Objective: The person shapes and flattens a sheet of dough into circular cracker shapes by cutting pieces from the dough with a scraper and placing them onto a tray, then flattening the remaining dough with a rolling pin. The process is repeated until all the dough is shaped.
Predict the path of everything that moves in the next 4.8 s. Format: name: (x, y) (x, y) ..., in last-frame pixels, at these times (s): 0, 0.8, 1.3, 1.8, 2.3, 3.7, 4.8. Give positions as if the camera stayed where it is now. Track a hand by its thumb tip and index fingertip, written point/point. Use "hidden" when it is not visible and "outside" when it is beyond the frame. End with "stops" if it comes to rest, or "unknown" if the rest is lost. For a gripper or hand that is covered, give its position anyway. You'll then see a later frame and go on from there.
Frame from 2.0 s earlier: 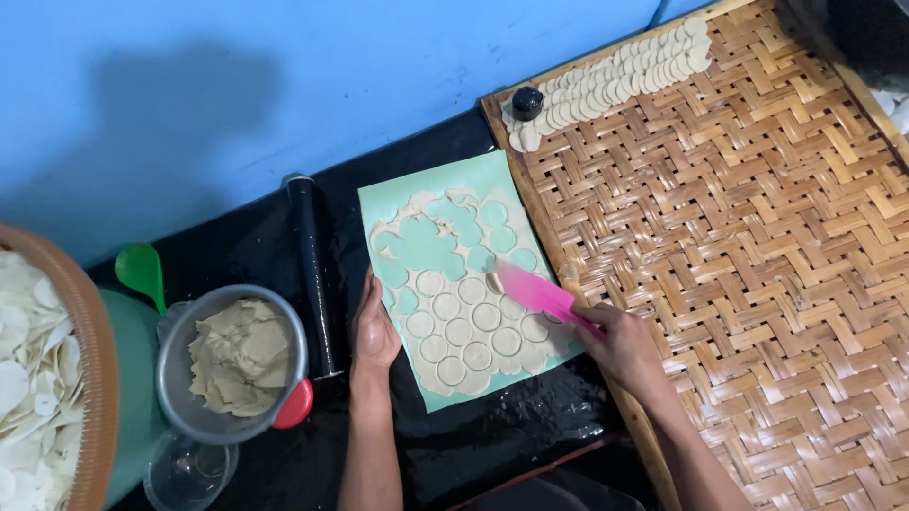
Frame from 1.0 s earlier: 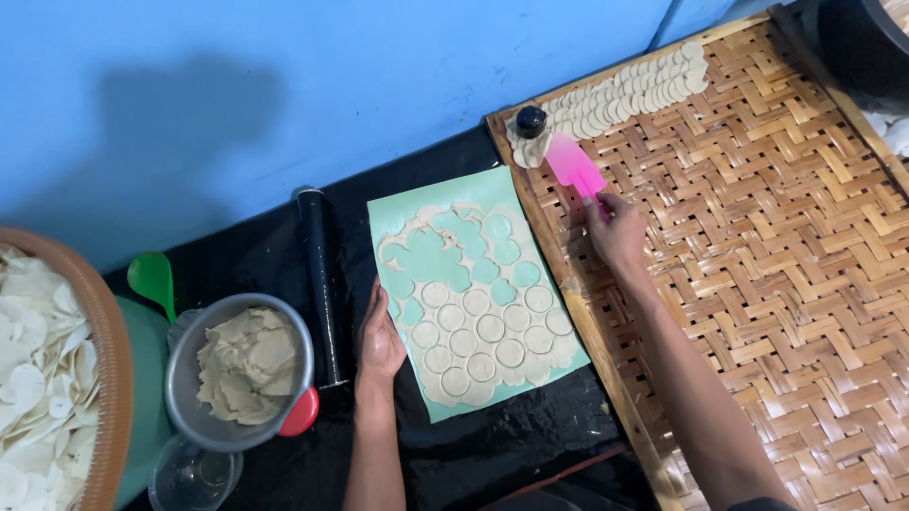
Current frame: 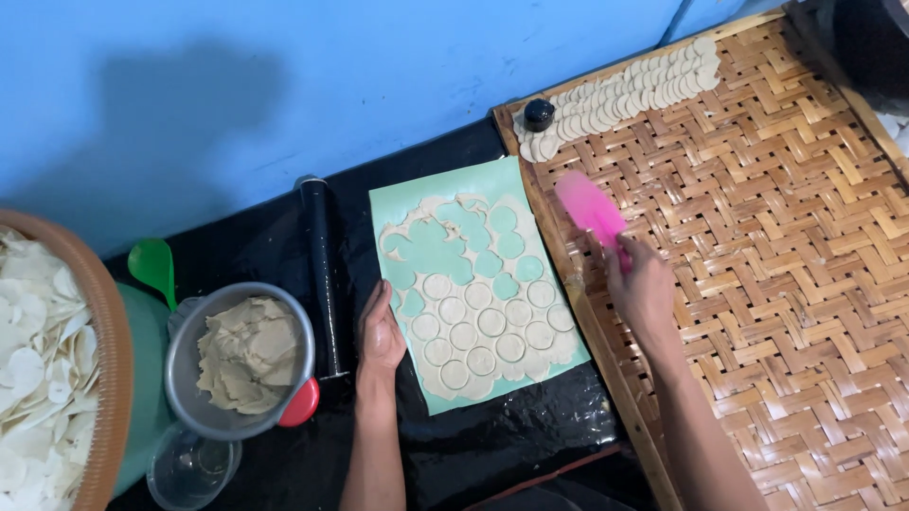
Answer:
pink plastic spatula: (595, 213) (563, 275) (550, 280) (588, 215) (593, 165) (569, 273) (585, 298)
green sheet with rolled dough: (476, 284) (443, 269) (445, 270) (448, 267) (449, 268) (448, 252) (448, 253)
round dough piece: (541, 294) (541, 294) (508, 268) (552, 189) (556, 144) stops
left hand: (385, 285)/(393, 269) (355, 283)/(364, 262) (355, 283)/(364, 261) (356, 281)/(366, 259) (358, 282)/(368, 260) (363, 275)/(381, 255) (369, 282)/(381, 260)
right hand: (610, 250)/(618, 238) (584, 311)/(588, 292) (580, 310)/(584, 295) (604, 254)/(614, 243) (604, 203)/(614, 195) (589, 312)/(599, 295) (605, 335)/(617, 326)

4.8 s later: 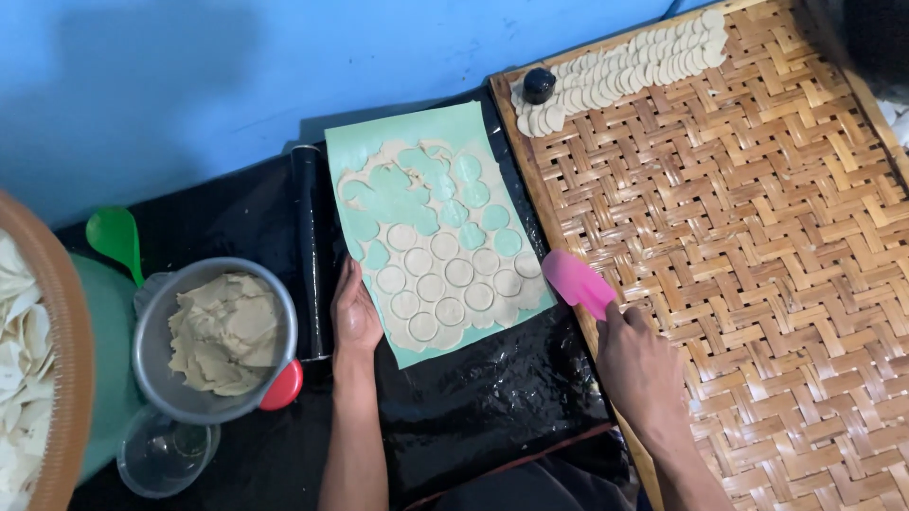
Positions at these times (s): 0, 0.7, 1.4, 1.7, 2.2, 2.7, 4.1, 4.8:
pink plastic spatula: (581, 284) (568, 286) (597, 200) (598, 142) (596, 149) (563, 185) (552, 297) (552, 297)
round dough piece: (528, 264) (524, 264) (562, 171) (568, 108) (561, 119) (566, 124) stops
right hand: (600, 323)/(611, 313) (592, 326)/(599, 309) (612, 245)/(623, 234) (606, 182)/(618, 173) (606, 183)/(616, 174) (584, 228)/(593, 211) (579, 333)/(584, 326) (577, 335)/(583, 322)

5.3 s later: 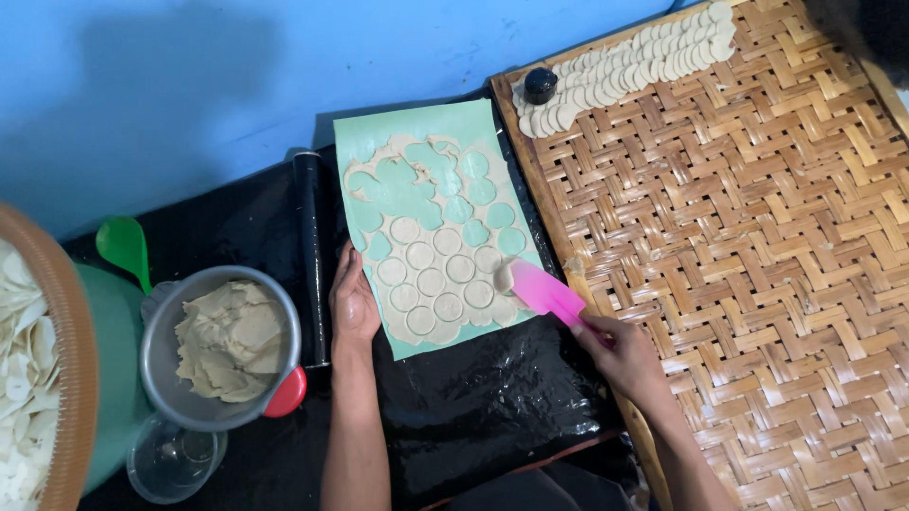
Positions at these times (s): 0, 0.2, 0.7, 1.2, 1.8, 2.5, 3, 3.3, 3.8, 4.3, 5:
pink plastic spatula: (545, 292) (541, 289) (560, 293) (549, 297) (544, 298) (551, 300) (553, 302) (573, 277) (614, 140) (617, 140) (544, 264)
round dough piece: (504, 278) (504, 278) (506, 281) (506, 280) (507, 271) (507, 276) (509, 279) (535, 251) (586, 108) (584, 110) (578, 114)
right hand: (577, 331)/(585, 320) (577, 328)/(578, 321) (586, 330)/(594, 319) (571, 330)/(582, 319) (575, 331)/(566, 336) (575, 340)/(579, 334) (582, 346)/(575, 335) (600, 326)/(595, 318) (623, 179)/(631, 175) (630, 175)/(638, 166) (574, 305)/(582, 285)

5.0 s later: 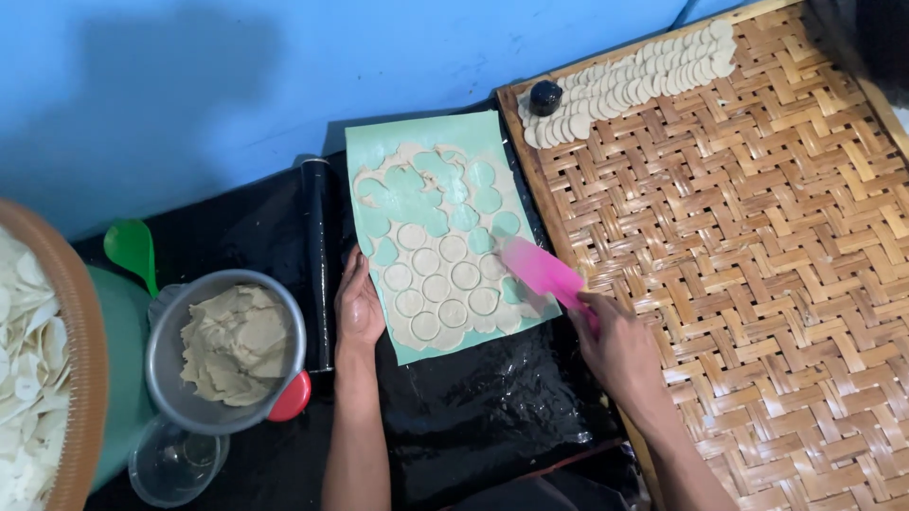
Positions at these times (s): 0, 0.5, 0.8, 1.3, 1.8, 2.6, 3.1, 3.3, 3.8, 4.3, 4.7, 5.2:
pink plastic spatula: (544, 274) (542, 294) (557, 293) (550, 282) (554, 285) (539, 262) (535, 251) (552, 257) (548, 291) (545, 294) stops
right hand: (574, 314)/(581, 294) (575, 332)/(575, 315) (589, 335)/(590, 320) (581, 321)/(583, 307) (584, 322)/(588, 306) (575, 299)/(575, 283) (573, 288)/(571, 273) (579, 296)/(585, 279) (586, 326)/(587, 312) (585, 325)/(583, 309) stops

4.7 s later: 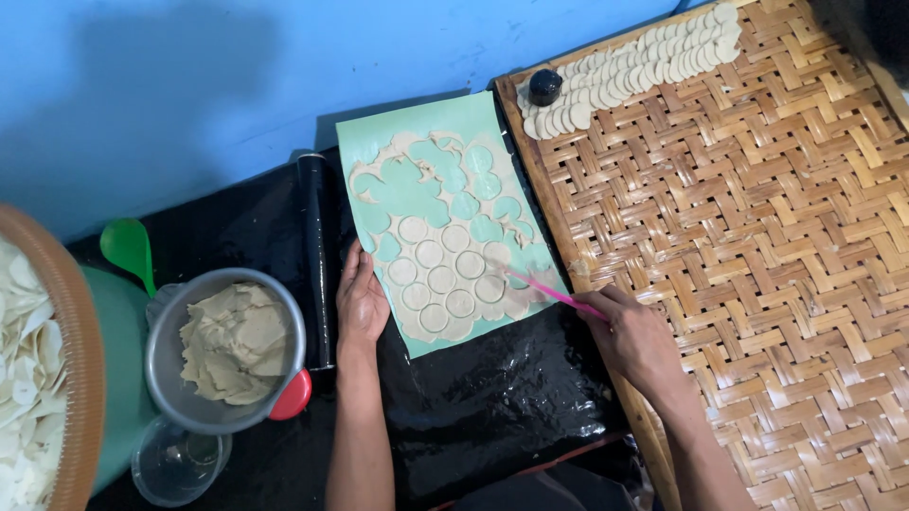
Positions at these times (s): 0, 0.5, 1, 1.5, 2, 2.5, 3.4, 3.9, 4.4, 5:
pink plastic spatula: (551, 294) (545, 293) (546, 267) (536, 268) (563, 258) (625, 138) (636, 140) (536, 286) (537, 289) (553, 271)
round dough piece: (497, 254) (497, 254) (497, 254) (496, 253) (529, 231) (601, 109) (591, 115) stops
right hand: (582, 316)/(577, 299) (583, 317)/(580, 303) (572, 298)/(581, 288) (564, 307)/(567, 301) (589, 307)/(584, 308) (634, 181)/(641, 179) (647, 181)/(658, 175) (574, 323)/(580, 305) (574, 320)/(574, 306) (582, 311)/(587, 301)

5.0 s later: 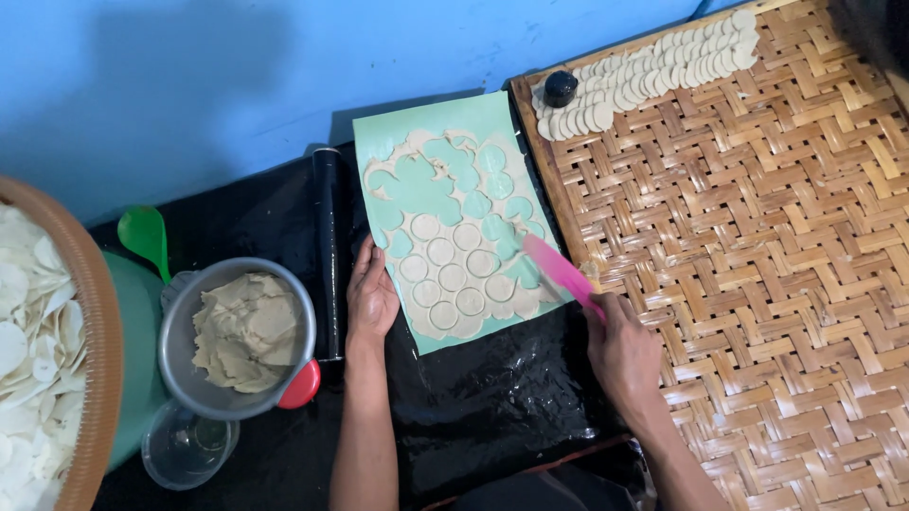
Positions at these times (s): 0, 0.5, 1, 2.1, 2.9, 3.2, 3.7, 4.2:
pink plastic spatula: (561, 271) (536, 281) (557, 290) (543, 290) (535, 295) (540, 301) (553, 315) (638, 192)
round dough piece: (500, 287) (500, 287) (500, 287) (500, 287) (496, 296) (498, 296) (510, 316) (605, 168)
right hand: (588, 312)/(593, 302) (575, 313)/(575, 301) (592, 326)/(597, 312) (582, 311)/(587, 300) (573, 315)/(575, 315) (584, 316)/(585, 318) (598, 326)/(608, 347) (656, 238)/(658, 234)

